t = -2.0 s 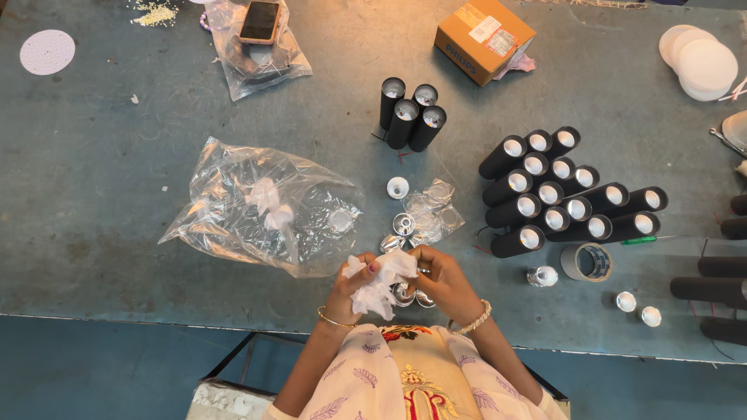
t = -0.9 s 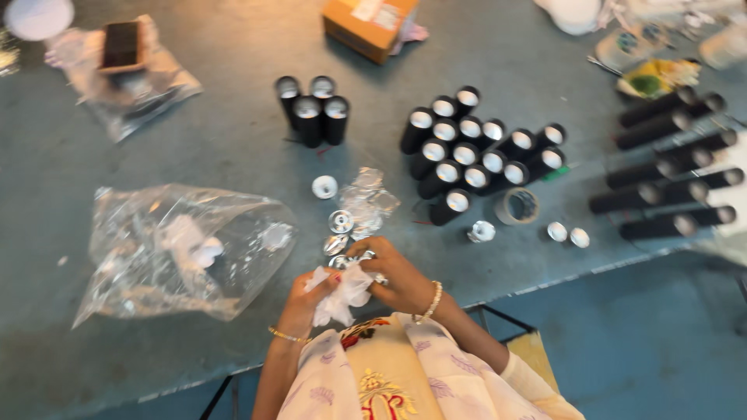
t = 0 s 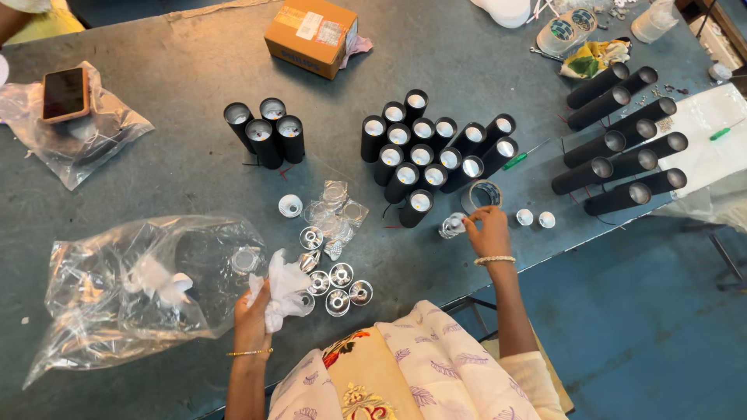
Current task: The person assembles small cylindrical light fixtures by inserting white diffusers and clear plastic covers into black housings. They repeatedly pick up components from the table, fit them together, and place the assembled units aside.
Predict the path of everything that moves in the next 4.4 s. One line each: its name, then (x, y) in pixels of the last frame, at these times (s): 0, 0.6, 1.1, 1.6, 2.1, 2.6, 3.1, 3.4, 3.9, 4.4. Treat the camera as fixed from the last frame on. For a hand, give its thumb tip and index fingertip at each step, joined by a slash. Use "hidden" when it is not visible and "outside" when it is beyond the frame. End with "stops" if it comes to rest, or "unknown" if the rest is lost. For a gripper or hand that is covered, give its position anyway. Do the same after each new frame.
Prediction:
large clear plastic bag: (146, 289) (146, 289) (146, 289) (146, 289) (121, 296) (127, 303) (129, 301) (125, 310) (122, 316) (119, 320)
white tissue wrapper: (282, 289) (310, 295) (262, 344) (265, 337) (196, 282) (128, 277) (117, 277) stops
silver reflector cup: (455, 223) (449, 240) (449, 240) hidden hidden hidden hidden hidden hidden hidden
left hand: (267, 282)/(277, 279) (299, 290)/(301, 278) (246, 328)/(266, 298) (228, 343)/(248, 316) (155, 328)/(127, 322) (136, 339)/(123, 323) (139, 343)/(130, 327) (113, 359)/(110, 341) (110, 368)/(110, 351) (128, 370)/(126, 353)
right hand: (464, 221)/(469, 221) (366, 285)/(360, 257) (233, 370)/(234, 356) (241, 339)/(253, 341) (162, 268)/(171, 284) (137, 283)/(131, 284) (151, 285)/(141, 280) (168, 272)/(146, 250) (172, 306)/(166, 291) (159, 329)/(154, 324)

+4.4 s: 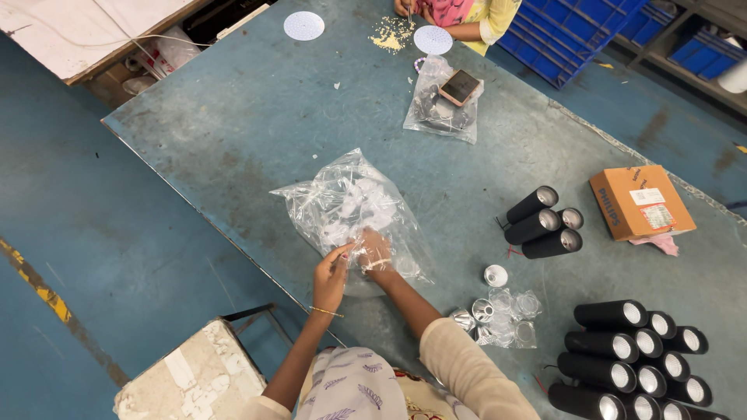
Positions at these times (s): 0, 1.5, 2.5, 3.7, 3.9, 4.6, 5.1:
large clear plastic bag: (353, 218) (363, 245) (353, 279) stops
white tissue wrapper: hidden (415, 308) (464, 363) (454, 345) (458, 349) (448, 330) (434, 331)
left hand: (346, 256)/(353, 246) (372, 285)/(379, 273) (455, 376)/(458, 352) (430, 361)/(445, 344) (433, 366)/(445, 352) (432, 347)/(429, 333) (428, 340)/(426, 320)
right hand: (356, 247)/(357, 240) (426, 309)/(418, 313) (473, 360)/(470, 366) (477, 341)/(467, 335) (475, 348)/(468, 335) (484, 344)/(482, 338) (462, 340)/(457, 324)

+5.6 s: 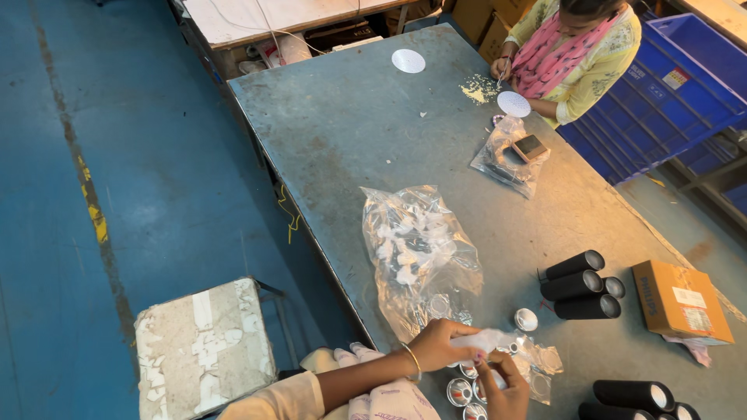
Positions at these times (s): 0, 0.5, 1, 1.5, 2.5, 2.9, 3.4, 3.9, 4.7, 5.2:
white tissue wrapper: (484, 342) (476, 349) (473, 362) (455, 338) (474, 361) (474, 359) (476, 373) (483, 357) (483, 366) (492, 383)
left hand: (477, 353)/(479, 334) (486, 355)/(483, 357) (476, 349)/(474, 348) (460, 341)/(460, 332) (485, 378)/(476, 361) (471, 366)/(471, 358) (468, 379)/(475, 371) (474, 368)/(474, 359) (474, 359)/(469, 361) (480, 367)/(489, 357)
right hand: (480, 364)/(481, 359) (493, 389)/(480, 382) (506, 404)/(492, 394) (505, 397)/(490, 385) (486, 378)/(486, 353) (498, 373)/(494, 353) (482, 378)/(481, 366) (516, 371)/(501, 357) (514, 382)/(487, 373) (501, 393)/(503, 382)

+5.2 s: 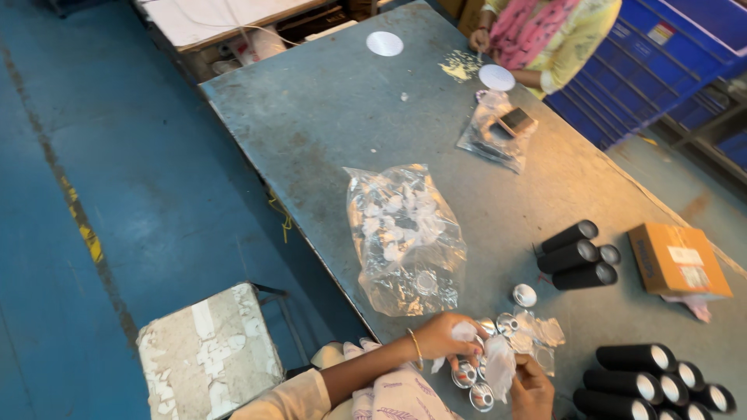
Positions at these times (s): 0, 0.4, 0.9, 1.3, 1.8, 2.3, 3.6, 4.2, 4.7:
white tissue wrapper: (493, 359) (491, 366) (527, 368) (510, 300) (467, 267) (433, 304) (428, 235) stops
silver reflector cup: hidden hidden (526, 396) outside outside outside stops
black cylindrical housing: (585, 276) (585, 276) (585, 276) (585, 276) (585, 276) (585, 276) (585, 276) (577, 272) (563, 279)
left hand: (477, 348)/(486, 336) (490, 356)/(485, 345) (504, 366)/(505, 363) (479, 289)/(487, 292) (452, 260)/(447, 257) (429, 276)/(427, 295) (412, 256)/(407, 235) (401, 268)/(415, 261) (404, 271)/(417, 265)
right hand: (503, 368)/(504, 357) (496, 374)/(498, 364) (538, 403)/(530, 398) outside outside (474, 356)/(474, 349) (529, 370)/(535, 363) (579, 285)/(609, 274) (567, 283)/(581, 287)

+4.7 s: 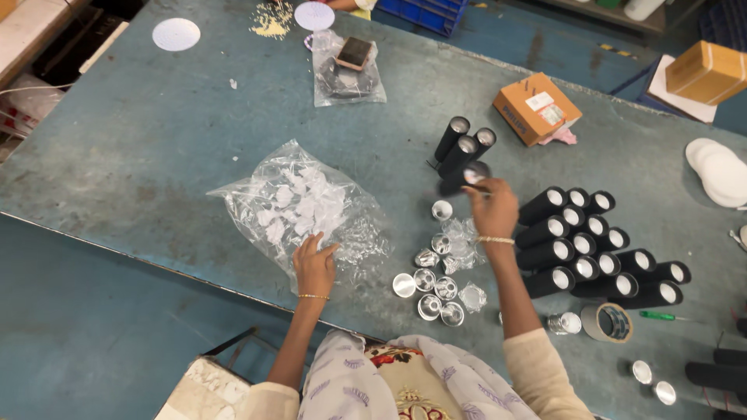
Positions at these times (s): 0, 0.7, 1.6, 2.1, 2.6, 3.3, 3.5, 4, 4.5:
black cylindrical housing: (463, 178) (365, 215) stops
clear plastic lens cover: (472, 297) (472, 297) (474, 281) (499, 276) (551, 298) (573, 306) stops
left hand: (329, 259)/(337, 245) (350, 257)/(352, 248) (471, 256)/(472, 243) (480, 266)/(479, 256) (540, 293)/(539, 294) (564, 302)/(560, 305) (563, 304)/(558, 306) (560, 308)/(555, 309) (566, 310)/(561, 309)
right hand: (464, 189)/(476, 185) (407, 240)/(410, 232) (470, 289)/(480, 265) (503, 276)/(500, 276) (565, 296)/(550, 293) (584, 305)/(569, 303) (584, 304)/(570, 301) (586, 301)/(570, 299) (588, 299)/(575, 296)

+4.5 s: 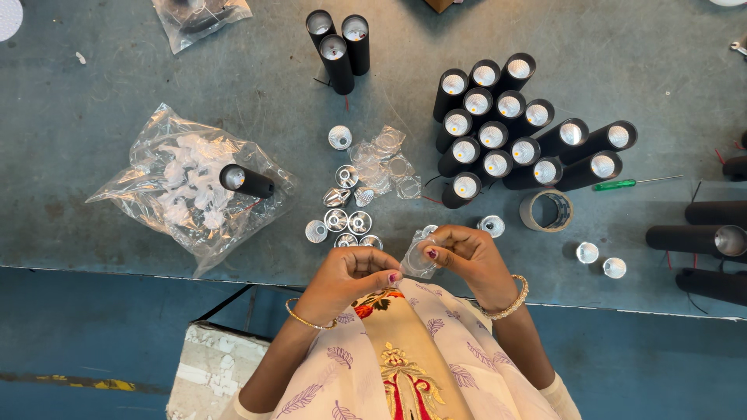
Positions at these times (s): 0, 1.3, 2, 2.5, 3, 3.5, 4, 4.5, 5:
silver reflector cup: (431, 231) (431, 231) (431, 231) (431, 231) (436, 227) (449, 238) (464, 250) (472, 259) (475, 266)
clear plastic lens cover: (420, 255) (404, 253) (410, 246) (480, 217) (504, 220) (495, 227) (470, 250) (478, 257) (478, 265)
clear plastic lens cover: hidden (398, 255) (374, 245) hidden hidden hidden hidden hidden hidden
left hand: (393, 276)/(399, 271) (387, 266)/(387, 260) (355, 240)/(348, 246) (418, 231)/(402, 212) (432, 240)/(435, 213) (453, 256)/(452, 226) (469, 273)/(466, 228) (475, 284)/(477, 253) (471, 286)/(481, 258)
right hand: (430, 253)/(423, 249) (427, 253)/(418, 252) (436, 246)/(427, 243) (508, 225)/(501, 223) (530, 229)/(525, 227) (506, 232)/(503, 228) (482, 273)/(485, 264) (489, 284)/(490, 273) (490, 258)/(476, 242)

